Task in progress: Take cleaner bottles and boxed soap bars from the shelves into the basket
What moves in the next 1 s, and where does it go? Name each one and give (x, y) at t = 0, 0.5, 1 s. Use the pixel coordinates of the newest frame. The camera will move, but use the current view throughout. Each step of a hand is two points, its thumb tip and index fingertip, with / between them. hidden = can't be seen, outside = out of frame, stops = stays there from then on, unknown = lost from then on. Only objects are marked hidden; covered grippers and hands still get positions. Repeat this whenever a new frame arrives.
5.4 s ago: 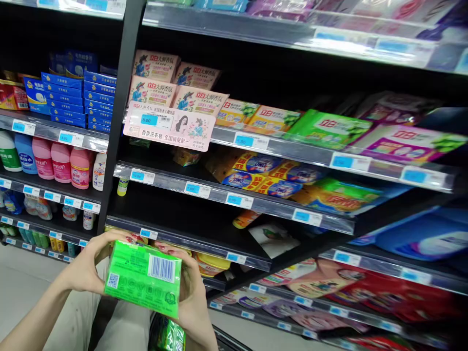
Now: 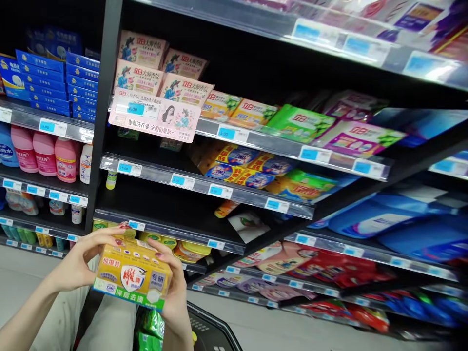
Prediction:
yellow laundry soap pack: (132, 276) (137, 266) (138, 281)
left hand: (114, 283)/(119, 246) (110, 268)/(118, 259) (123, 295)/(129, 247)
right hand: (136, 291)/(155, 258) (151, 308)/(159, 236) (142, 301)/(159, 260)

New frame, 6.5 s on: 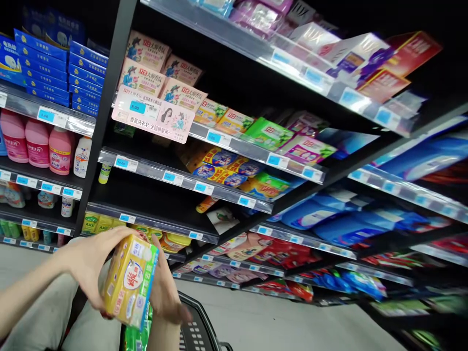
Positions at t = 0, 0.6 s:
yellow laundry soap pack: (131, 281) (138, 260)
left hand: (112, 313)/(143, 237) (116, 244)/(123, 230)
right hand: (183, 314)/(144, 237) (145, 266)/(155, 251)

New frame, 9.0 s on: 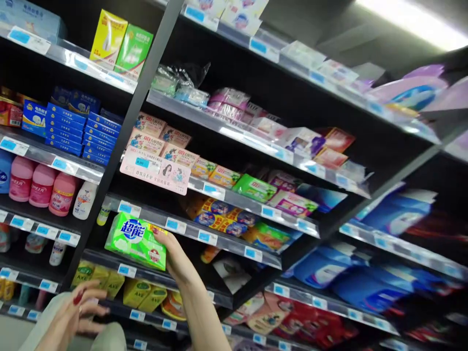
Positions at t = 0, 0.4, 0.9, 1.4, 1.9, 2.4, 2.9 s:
green laundry soap pack: (137, 241) outside outside outside outside outside outside
left hand: (82, 282)/(101, 279) outside/(79, 331) outside outside outside outside outside/(94, 316)
right hand: (151, 229)/(143, 233) (124, 344)/(113, 325) outside outside outside outside outside/(118, 344)

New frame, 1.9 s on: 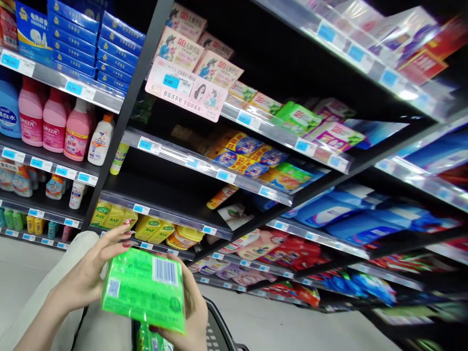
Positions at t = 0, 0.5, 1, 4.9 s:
green laundry soap pack: (144, 290) (143, 294) (145, 263) hidden
left hand: (124, 283)/(129, 247) (131, 295)/(133, 256) (138, 305)/(127, 224) unknown
right hand: (153, 321)/(166, 252) (149, 314)/(167, 275) (165, 247)/(149, 244) unknown

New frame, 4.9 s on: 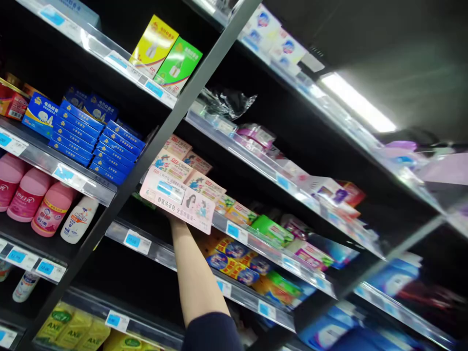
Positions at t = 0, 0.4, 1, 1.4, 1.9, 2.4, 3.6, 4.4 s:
green laundry soap pack: hidden (164, 265) outside outside outside outside outside outside

